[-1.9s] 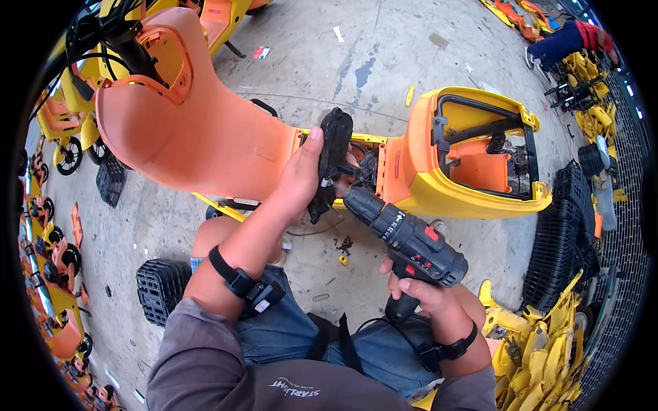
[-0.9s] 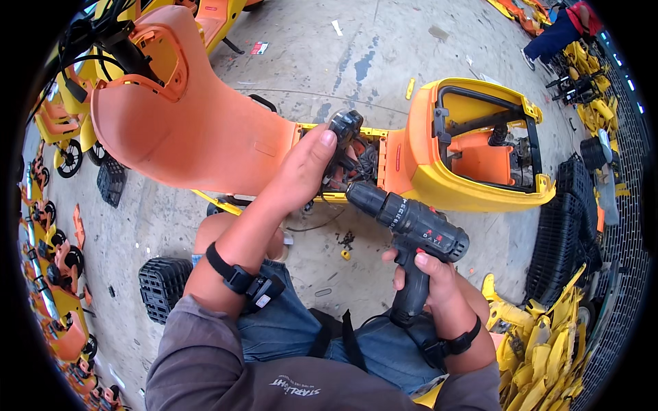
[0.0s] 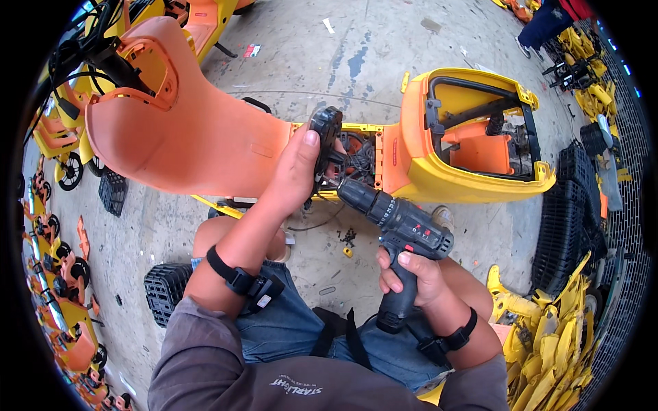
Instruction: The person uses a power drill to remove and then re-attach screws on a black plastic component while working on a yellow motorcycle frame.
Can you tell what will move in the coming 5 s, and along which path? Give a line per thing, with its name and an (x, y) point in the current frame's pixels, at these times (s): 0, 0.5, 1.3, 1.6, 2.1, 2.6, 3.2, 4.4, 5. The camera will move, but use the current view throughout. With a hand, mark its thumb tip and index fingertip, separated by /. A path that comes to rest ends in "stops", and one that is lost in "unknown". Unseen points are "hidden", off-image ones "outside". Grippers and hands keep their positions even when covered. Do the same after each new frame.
black plastic lamp housing: (324, 148) (325, 149) (317, 147) (315, 149) (331, 162) (329, 157) (334, 160) stops
black and red cordless drill: (402, 225) (401, 224) (399, 213) (410, 201) (390, 208) (387, 199) (388, 201) (387, 204) (382, 203)
left hand: (313, 128)/(339, 132) (312, 129)/(339, 146) (303, 117)/(332, 140) (299, 118)/(322, 136) (327, 136)/(336, 146) (324, 129)/(337, 145) (326, 131)/(342, 149) stops
right hand: (405, 257)/(385, 238) (403, 256)/(383, 238) (393, 242)/(378, 225) (397, 229)/(388, 208) (374, 227)/(374, 225) (370, 218)/(371, 215) (373, 219)/(375, 215) (369, 222)/(374, 218) (366, 221)/(369, 216)

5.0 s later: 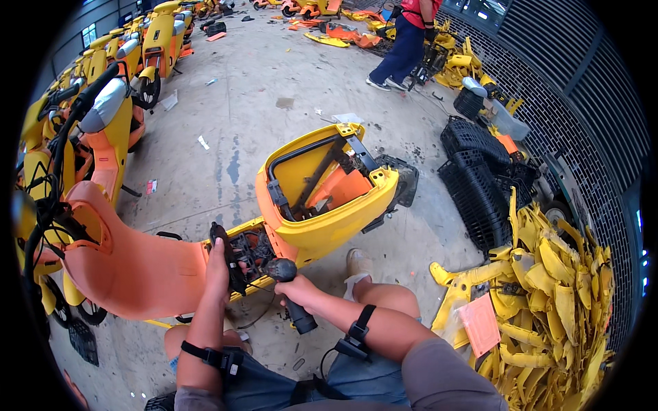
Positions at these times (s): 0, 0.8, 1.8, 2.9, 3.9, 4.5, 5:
black plastic lamp housing: (230, 259) (212, 257) (214, 261) (211, 259) stops
black and red cordless drill: (281, 272) (287, 263) (304, 266) (303, 280) (300, 285) stops
left hand: (218, 240)/(232, 248) (195, 237)/(219, 246) (188, 240)/(222, 240) (190, 242)/(220, 242) (208, 259)/(211, 237) (203, 256)/(216, 249) (195, 253)/(220, 251)
right hand: (276, 291)/(278, 286) (284, 281)/(282, 270) (309, 299)/(300, 275) (311, 308)/(297, 286) (310, 309)/(293, 298) (306, 316)/(298, 317) (306, 317)/(287, 305)

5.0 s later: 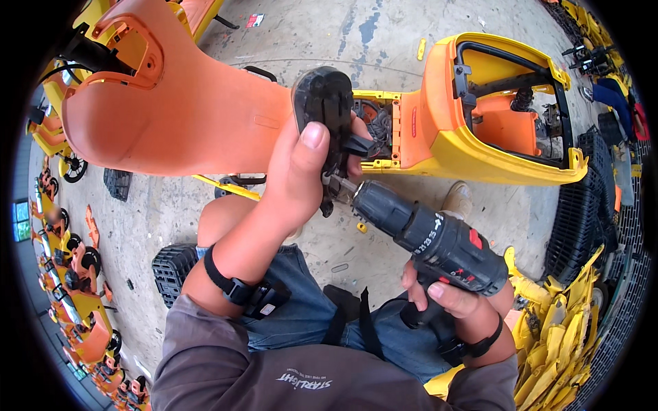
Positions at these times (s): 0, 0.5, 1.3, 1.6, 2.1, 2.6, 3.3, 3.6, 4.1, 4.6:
black plastic lamp housing: (333, 128) (325, 129) (341, 132) (337, 138) (344, 136) (343, 139) (341, 140) stops
black and red cordless drill: (442, 242) (443, 241) (447, 236) (445, 240) (442, 242) (437, 243) (434, 245) (438, 243) (434, 247) (427, 251)
left hand: (317, 119)/(356, 125) (298, 100)/(350, 110) (326, 114)/(362, 117) (294, 106)/(362, 113) (318, 114)/(361, 115) (318, 115)/(358, 114) (316, 115)/(360, 115) (317, 116)/(358, 116) (310, 119)/(356, 129) (304, 120)/(352, 138)
right hand: (432, 290)/(411, 252) (434, 291)/(414, 251) (435, 285)/(420, 247) (432, 290)/(415, 248) (428, 287)/(418, 250) (422, 287)/(414, 251) (419, 289)/(414, 262) (424, 288)/(415, 246) (421, 289)/(414, 276) (411, 298)/(404, 285)

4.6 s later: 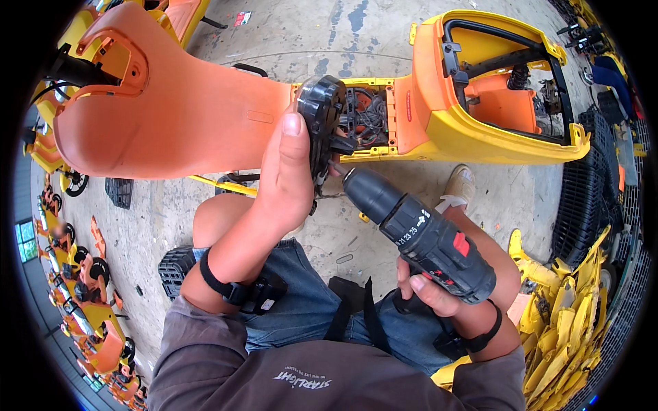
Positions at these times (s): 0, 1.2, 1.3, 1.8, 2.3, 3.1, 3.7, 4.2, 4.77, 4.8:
black plastic lamp housing: (322, 132) (307, 131) (308, 130) (305, 127) (304, 127) (305, 119) (308, 117) (301, 116) (308, 116) (309, 116)
black and red cordless drill: (426, 237) (401, 248) (398, 250) (393, 251) (387, 251) (400, 238) (405, 237) (412, 237) (421, 242) (422, 242)
left hand: (281, 110)/(338, 125) (256, 98)/(324, 111) (256, 97)/(327, 111) (253, 94)/(325, 108) (250, 94)/(328, 107) (255, 78)/(325, 94) (257, 78)/(332, 96) (255, 79)/(327, 93) (261, 78)/(334, 93) (263, 78)/(334, 93)
right hand: (411, 287)/(403, 274) (393, 290)/(406, 229) (389, 285)/(400, 231) (384, 283)/(392, 249) (378, 269)/(389, 242) (391, 268)/(397, 226) (396, 277)/(401, 222) (394, 280)/(408, 221) (409, 273)/(412, 226) (410, 273)/(414, 224)

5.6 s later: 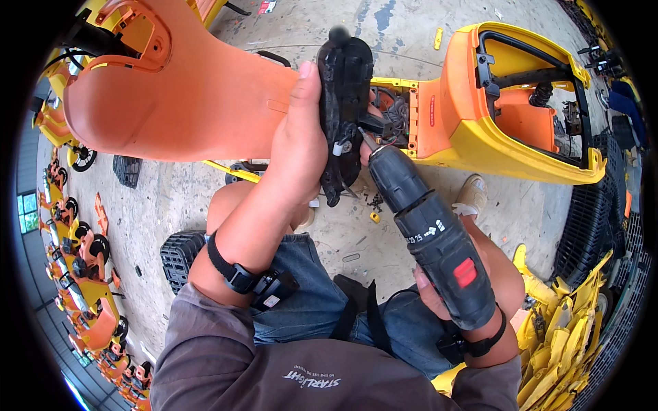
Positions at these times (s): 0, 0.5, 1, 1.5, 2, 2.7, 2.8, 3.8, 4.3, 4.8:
black plastic lamp housing: (343, 113) (343, 113) (354, 134) (361, 137) (358, 134) (360, 132) stops
left hand: (300, 64)/(369, 91) (299, 63)/(371, 95) (338, 77)/(380, 126) (355, 91)/(381, 138) (353, 88)/(382, 131) (351, 78)/(382, 124) (350, 78)/(381, 125) (344, 75)/(376, 121) stops
right hand: (417, 286)/(434, 230) (422, 283)/(430, 239) (432, 286)/(432, 250) (428, 288)/(430, 241) (431, 268)/(428, 234) (453, 264)/(432, 232) (452, 263)/(433, 231) (434, 275)/(443, 227) (433, 277)/(442, 231) (453, 263)/(437, 233)

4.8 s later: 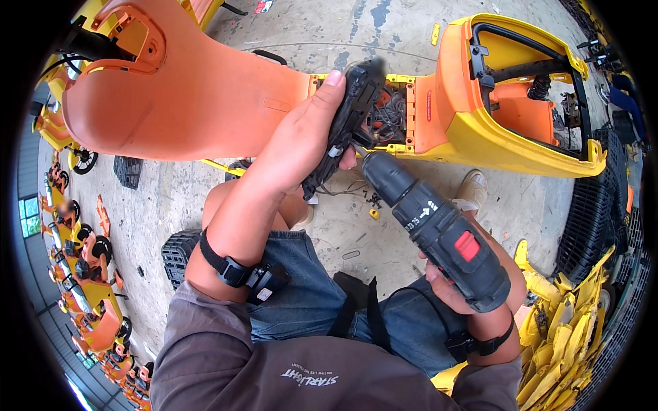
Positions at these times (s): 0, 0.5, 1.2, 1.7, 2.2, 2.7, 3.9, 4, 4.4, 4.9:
black plastic lamp housing: (347, 123) (350, 124) (350, 124) (350, 125) (349, 125) (350, 125) (343, 118) (344, 118) (345, 117) (332, 109)
black and red cordless drill: (439, 229) (440, 228) (438, 229) (435, 231) (435, 231) (435, 234) (444, 231) (442, 233) (449, 230) (475, 206)
left hand: (333, 72)/(368, 116) (337, 73)/(372, 117) (336, 74)/(369, 120) (337, 71)/(371, 120) (335, 73)/(373, 118) (333, 74)/(370, 119) (326, 66)/(368, 104) (327, 67)/(367, 107) (323, 65)/(369, 104) (295, 62)/(356, 97)
right hand: (449, 258)/(432, 227) (457, 255)/(434, 224) (453, 253)/(431, 224) (451, 256)/(432, 224) (444, 264)/(434, 227) (434, 271)/(434, 232) (432, 270)/(437, 225) (434, 270)/(439, 224) (437, 272)/(440, 226) (466, 262)/(446, 207)

